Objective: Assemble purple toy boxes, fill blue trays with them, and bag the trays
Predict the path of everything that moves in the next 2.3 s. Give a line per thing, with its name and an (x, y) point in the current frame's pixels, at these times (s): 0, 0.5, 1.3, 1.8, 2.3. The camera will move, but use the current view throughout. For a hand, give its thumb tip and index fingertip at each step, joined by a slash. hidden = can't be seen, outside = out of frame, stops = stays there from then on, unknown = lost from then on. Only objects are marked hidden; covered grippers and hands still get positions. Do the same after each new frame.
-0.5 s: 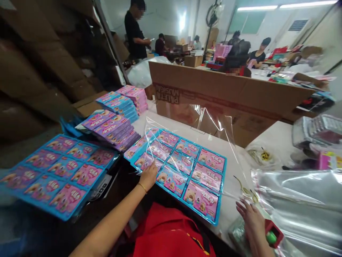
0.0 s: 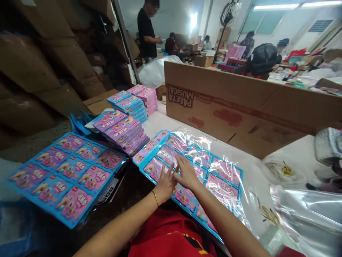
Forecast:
clear plastic bag: (200, 175) (171, 108) (230, 100) (215, 128) (189, 170)
left hand: (175, 184)/(179, 181) (176, 160)/(179, 144) (190, 166)/(190, 140) (183, 157)/(178, 142) (157, 173)/(156, 176)
right hand: (177, 173)/(176, 157) (188, 98)/(187, 100) (224, 162)/(221, 164) (227, 181)/(223, 183) (229, 205)/(228, 207)

